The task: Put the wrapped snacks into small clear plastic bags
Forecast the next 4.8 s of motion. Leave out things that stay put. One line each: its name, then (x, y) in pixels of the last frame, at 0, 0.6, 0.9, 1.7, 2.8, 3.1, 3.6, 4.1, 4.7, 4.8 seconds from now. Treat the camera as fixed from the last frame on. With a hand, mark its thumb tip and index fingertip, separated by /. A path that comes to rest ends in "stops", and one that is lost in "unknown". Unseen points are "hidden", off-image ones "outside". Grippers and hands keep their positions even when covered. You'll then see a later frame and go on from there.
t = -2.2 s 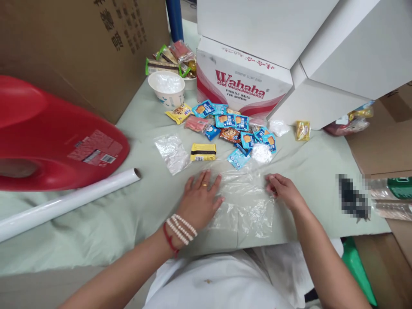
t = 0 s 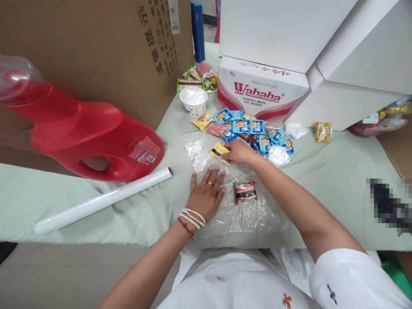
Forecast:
clear plastic bag: (245, 204) (243, 203) (239, 199) (241, 191) (239, 185) (240, 188) (246, 183) (252, 192) (277, 182) (320, 156)
brown snack packet: (245, 192) (245, 192) (245, 192) (245, 192) (243, 197) hidden hidden hidden (276, 181) (319, 154)
yellow snack packet with dark stripe: (221, 153) (244, 191) (244, 192) (245, 191) (241, 185) (237, 187) (243, 180) (246, 181) (284, 187) (326, 162)
left hand: (223, 188)/(225, 174) (216, 188)/(218, 173) (215, 206)/(220, 190) (209, 209)/(211, 210) (231, 189)/(237, 190) (221, 176)/(210, 163) (248, 193)/(248, 189) (245, 189)/(239, 171) (255, 203)/(265, 189) (238, 201)/(249, 192)
right hand: (220, 156)/(225, 153) (245, 190)/(241, 187) (248, 200)/(239, 182) (276, 217)/(273, 220) (248, 193)/(237, 189) (244, 204)/(232, 199) (250, 206)/(241, 208) (267, 193)/(266, 194) (289, 183)/(287, 175) (318, 158)/(322, 156)

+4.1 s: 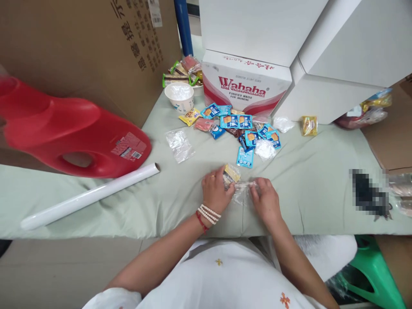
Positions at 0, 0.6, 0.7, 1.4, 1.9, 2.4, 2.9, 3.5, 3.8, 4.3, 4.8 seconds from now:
clear plastic bag: (238, 185) (263, 174) (304, 148) (298, 130) stops
brown snack packet: hidden (261, 173) (303, 147) (298, 129) stops
yellow snack packet with dark stripe: (232, 174) (268, 179) (309, 154) (298, 134) stops
white paper cup: (180, 97) (180, 97) (180, 97) (223, 136) (274, 182) (307, 102) (354, 108) (350, 121) (348, 127) (366, 133) hidden
wad of folded plastic bags: (179, 92) (179, 92) (179, 92) (226, 136) (276, 183) (285, 116) (284, 120) stops
clear plastic bag: (180, 145) (180, 145) (180, 145) (180, 145) (180, 145) (179, 141) (181, 144) (198, 164) (219, 179) (234, 180) (237, 180)
left hand: (231, 182)/(225, 165) (238, 194)/(247, 181) (222, 193)/(232, 183) unknown
right hand: (252, 185)/(251, 187) (272, 175)/(272, 167) (302, 151)/(306, 149) (314, 163)/(321, 158) (292, 180)/(272, 174) (295, 108)/(328, 85) (382, 99)/(362, 100) unknown

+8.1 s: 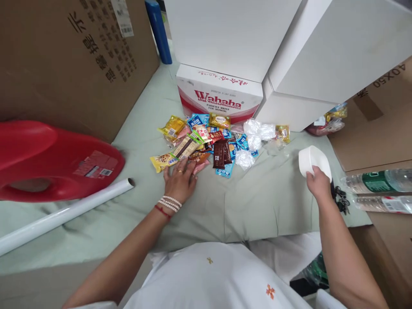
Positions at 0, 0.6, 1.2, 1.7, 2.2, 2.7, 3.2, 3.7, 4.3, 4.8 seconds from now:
clear plastic bag: (277, 150) (247, 181) (240, 200) (232, 201) (241, 205) (232, 201) (217, 209) (214, 210) (209, 201) (211, 203)
left hand: (195, 175)/(196, 162) (226, 192)/(225, 191) (228, 188)/(228, 193) (212, 187)/(212, 193) (219, 185)/(215, 191) (219, 194)/(219, 201) (207, 198)/(212, 205) (211, 207)/(203, 213) (190, 192)/(204, 203) (202, 201)/(210, 207)
right hand: (307, 172)/(309, 167) (251, 193)/(242, 187) (249, 218)/(244, 209) (243, 197)/(241, 201) (255, 196)/(252, 197) (259, 196)/(258, 197) (231, 209)/(232, 196) (212, 215)/(215, 214) (201, 212)/(205, 214) (210, 193)/(212, 197)

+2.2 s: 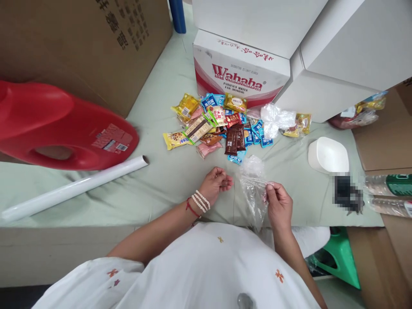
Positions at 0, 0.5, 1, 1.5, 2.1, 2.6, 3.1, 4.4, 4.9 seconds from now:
clear plastic bag: (252, 192) (245, 187) (228, 194) (225, 196) (219, 186) (222, 188) (220, 193) (234, 192) (224, 187)
left hand: (231, 170)/(226, 176) (232, 179)/(230, 186) (220, 182)/(223, 190) (223, 191)/(214, 196) (204, 174)/(216, 186) (215, 185)/(221, 191) (219, 179)/(215, 184) (218, 190)/(220, 185) (202, 197)/(208, 183)
right hand: (268, 186)/(264, 186) (272, 186)/(270, 187) (243, 196)/(243, 183) (224, 199)/(226, 198) (213, 195)/(216, 197) (223, 178)/(224, 182) (218, 185)/(219, 187) (260, 182)/(262, 184) (304, 142)/(302, 147)

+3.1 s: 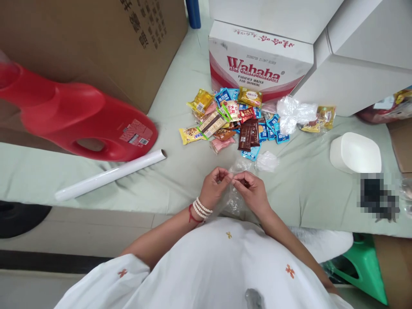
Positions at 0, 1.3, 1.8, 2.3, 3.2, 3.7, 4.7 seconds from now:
clear plastic bag: (312, 124) (312, 124) (312, 124) (305, 139) (290, 170) (274, 182) (264, 180)
brown snack packet: (312, 124) (312, 124) (312, 124) (305, 138) (289, 168) (267, 178) (261, 178)
yellow snack packet with dark stripe: (310, 129) (310, 129) (310, 129) (306, 144) (295, 180) (283, 187) (275, 185)
clear plastic bag: (234, 187) (248, 187) (237, 182) (236, 178) stops
golden snack packet: (326, 117) (326, 117) (326, 117) (326, 117) (299, 156) (286, 164) (286, 164)
left hand: (232, 174)/(228, 178) (231, 184)/(233, 180) (215, 190)/(221, 177) (214, 187)/(219, 178) (273, 173)/(269, 171) (271, 188)/(262, 173) (263, 180)/(261, 170)
right hand: (232, 180)/(233, 182) (275, 179)/(276, 181) (326, 137)/(323, 143) unknown

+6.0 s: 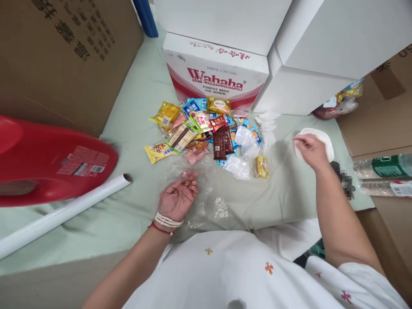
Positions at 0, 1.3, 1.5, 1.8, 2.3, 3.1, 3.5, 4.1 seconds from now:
clear plastic bag: (203, 194) (200, 186) (198, 192) (197, 187) (201, 197) (193, 203) (189, 200) (190, 195)
golden snack packet: (261, 167) (307, 145) (315, 141) (313, 146) stops
left hand: (184, 181)/(188, 172) (190, 180)/(198, 177) (178, 176)/(198, 177) (181, 175)/(202, 175) (164, 173)/(187, 160) (172, 172)/(181, 160) (155, 170)/(159, 163) (181, 195)/(174, 202)

